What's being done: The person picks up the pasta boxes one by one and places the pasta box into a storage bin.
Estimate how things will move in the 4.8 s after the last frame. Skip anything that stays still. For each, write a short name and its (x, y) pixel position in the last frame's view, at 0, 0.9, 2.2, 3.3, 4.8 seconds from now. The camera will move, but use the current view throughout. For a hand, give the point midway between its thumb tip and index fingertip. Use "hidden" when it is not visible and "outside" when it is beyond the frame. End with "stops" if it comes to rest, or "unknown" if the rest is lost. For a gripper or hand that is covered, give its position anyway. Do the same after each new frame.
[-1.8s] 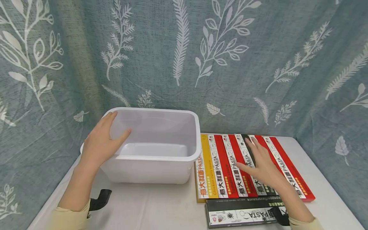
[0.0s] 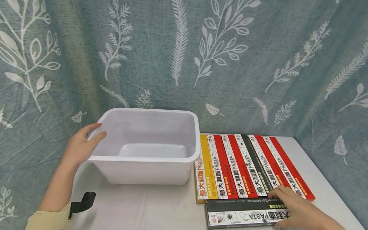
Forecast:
black pasta box: (251, 212) (252, 214) (254, 206) (207, 143) (161, 144)
right hand: (260, 209) (265, 212) (270, 187) (238, 140) (165, 128)

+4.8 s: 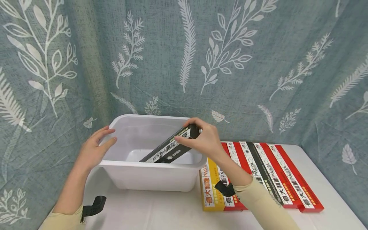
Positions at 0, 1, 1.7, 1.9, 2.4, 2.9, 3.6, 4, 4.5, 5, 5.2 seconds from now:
right hand: (173, 132) (169, 139) (212, 140) (220, 145) (244, 159) (264, 167) (285, 180) (291, 189) (288, 194) (291, 197) (294, 198)

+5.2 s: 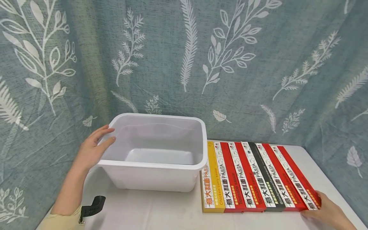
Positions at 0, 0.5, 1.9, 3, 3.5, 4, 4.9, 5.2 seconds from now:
red pasta box: (296, 176) (298, 174) (303, 165) (261, 144) (244, 138) (215, 132) (173, 130) (165, 137)
right hand: (296, 201) (301, 197) (315, 178) (275, 159) (260, 151) (233, 140) (183, 124) (173, 127)

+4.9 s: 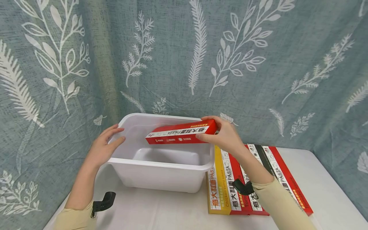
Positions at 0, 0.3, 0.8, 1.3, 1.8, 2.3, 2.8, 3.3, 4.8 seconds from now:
red pasta box: (182, 133) (174, 139) (167, 145) (166, 156) stops
right hand: (191, 126) (181, 129) (172, 133) (182, 128) (207, 131) (229, 148) (245, 162) (265, 172) (284, 198)

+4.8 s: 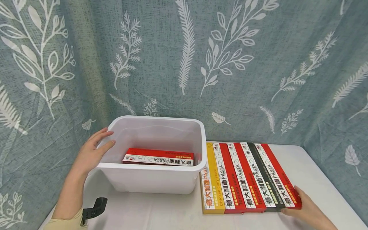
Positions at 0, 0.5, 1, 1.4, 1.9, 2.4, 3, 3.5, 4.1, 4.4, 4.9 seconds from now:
red pasta box: (277, 174) (277, 173) (277, 174) (278, 173) (278, 173) (278, 173) (280, 172) (283, 169) (287, 167) (289, 165) (271, 154)
right hand: (276, 193) (276, 195) (277, 195) (278, 195) (279, 194) (280, 195) (282, 193) (290, 183) (299, 172) (303, 168) (287, 161)

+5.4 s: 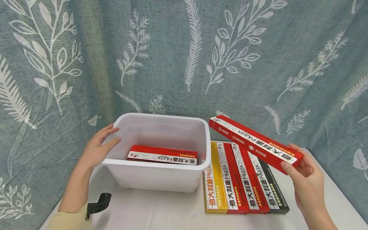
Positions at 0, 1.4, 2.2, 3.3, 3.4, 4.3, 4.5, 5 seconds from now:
red pasta box: (255, 142) (190, 142) (180, 147) (162, 159) stops
right hand: (275, 151) (212, 126) (187, 131) (209, 134) (216, 135) (257, 162) (263, 168) (267, 179)

